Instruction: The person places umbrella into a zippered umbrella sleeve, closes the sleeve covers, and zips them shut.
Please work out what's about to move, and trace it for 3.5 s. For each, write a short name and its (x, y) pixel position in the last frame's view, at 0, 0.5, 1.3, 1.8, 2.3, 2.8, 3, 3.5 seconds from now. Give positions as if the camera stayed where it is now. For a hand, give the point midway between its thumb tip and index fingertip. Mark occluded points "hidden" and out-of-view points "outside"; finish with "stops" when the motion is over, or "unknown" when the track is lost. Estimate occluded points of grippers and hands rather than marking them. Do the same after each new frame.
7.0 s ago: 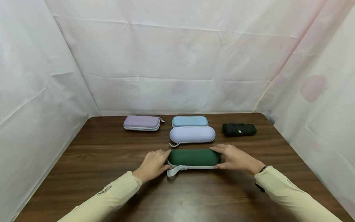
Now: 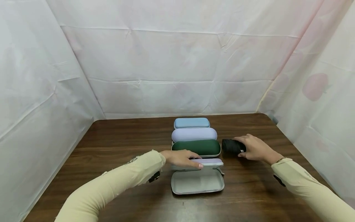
black folded umbrella: hidden (245, 157) (227, 181) (203, 182) (199, 183) stops

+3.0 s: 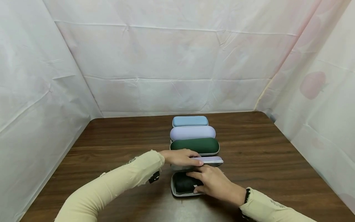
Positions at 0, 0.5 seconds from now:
right hand: (190, 185) (207, 175)

